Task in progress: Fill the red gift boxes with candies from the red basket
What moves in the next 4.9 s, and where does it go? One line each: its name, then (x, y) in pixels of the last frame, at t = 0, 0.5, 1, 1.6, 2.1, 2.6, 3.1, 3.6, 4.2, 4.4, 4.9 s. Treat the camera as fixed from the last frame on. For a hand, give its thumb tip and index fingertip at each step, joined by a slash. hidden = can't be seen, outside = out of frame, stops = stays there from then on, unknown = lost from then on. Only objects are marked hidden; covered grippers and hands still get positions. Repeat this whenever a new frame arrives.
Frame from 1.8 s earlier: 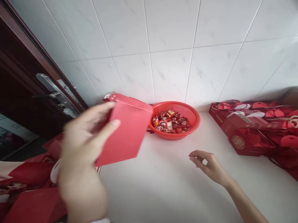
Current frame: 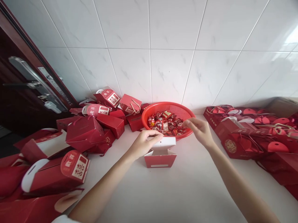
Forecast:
red snack packet with gold emblem: hidden hidden hidden hidden hidden hidden hidden (159, 117) (173, 112) (179, 111) (182, 110)
left hand: (164, 136)/(164, 139) (159, 117)/(161, 122) (163, 136)/(167, 131) (157, 114)/(163, 114) (159, 115)/(160, 115) (161, 121)/(163, 119) (166, 118)/(169, 117) (161, 110)/(161, 114) (172, 109)/(174, 108) (176, 105)/(178, 105) (159, 122)/(160, 119)
right hand: (184, 121)/(182, 127) (176, 113)/(177, 117) (175, 117)/(175, 120) (175, 117)/(175, 120) (175, 117)/(175, 121) (175, 118)/(175, 121) (176, 116)/(176, 117) (178, 115)/(177, 115) (176, 114)/(176, 112) (177, 113)/(177, 112) (180, 112)/(180, 110)

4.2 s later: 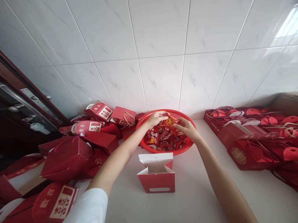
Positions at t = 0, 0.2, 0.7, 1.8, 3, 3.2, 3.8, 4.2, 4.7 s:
red snack packet with gold emblem: (170, 122) (176, 121) (179, 118) stops
left hand: (168, 118)/(170, 117) (172, 114)/(174, 113) (156, 133)/(158, 129) unknown

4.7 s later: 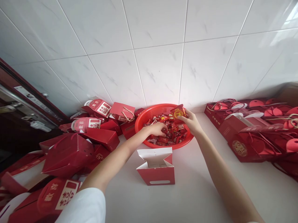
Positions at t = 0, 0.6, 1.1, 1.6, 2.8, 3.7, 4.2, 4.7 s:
red snack packet with gold emblem: (177, 113) (177, 113) (177, 113) (177, 113) (181, 134) (187, 128) (191, 126) (194, 124)
small red wrapped candy: hidden hidden hidden (163, 134) (145, 155) outside (147, 160) hidden
left hand: (165, 137)/(167, 134) (166, 124)/(164, 126) (162, 135)/(165, 135) (164, 140)/(166, 138) (155, 159)/(162, 146) outside (158, 164)/(160, 152) (153, 153)/(157, 153)
right hand: (176, 116)/(178, 113) (177, 116)/(177, 113) (177, 116)/(177, 113) (176, 115)/(177, 113) (178, 136)/(175, 128) (185, 131)/(183, 123) (188, 130)/(187, 123) (190, 127)/(188, 120)

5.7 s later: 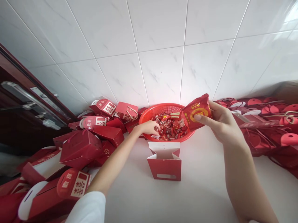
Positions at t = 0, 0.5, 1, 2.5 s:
small red and white wrapped candy: hidden (161, 129) (162, 123) hidden
left hand: (158, 136)/(159, 134) (160, 137)/(163, 133) (166, 124)/(167, 121) (159, 150)/(161, 142)

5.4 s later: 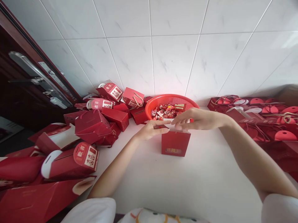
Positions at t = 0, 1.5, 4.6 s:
dark red gift box with rounded flaps and cord handles: (92, 126) (92, 126) (100, 130)
left hand: (170, 131)/(173, 122) (169, 130)/(169, 127) (107, 114)/(95, 103)
right hand: (175, 129)/(177, 129) (183, 124)/(181, 126) (202, 142)/(200, 143)

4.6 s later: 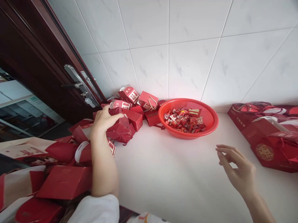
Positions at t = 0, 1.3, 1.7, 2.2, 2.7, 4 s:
dark red gift box with rounded flaps and cord handles: (119, 128) (188, 158) (186, 156) (188, 163) (194, 167) (190, 163)
left hand: (126, 113)/(116, 104) (189, 152)/(191, 152) (169, 152)/(182, 142) (178, 173)/(183, 144) (178, 173)/(183, 146) (183, 171)/(180, 145)
right hand: (218, 152)/(216, 153) (198, 157)/(200, 145) (212, 154)/(201, 148) (200, 152)/(202, 149) (211, 171)/(204, 156) (209, 174)/(198, 148)

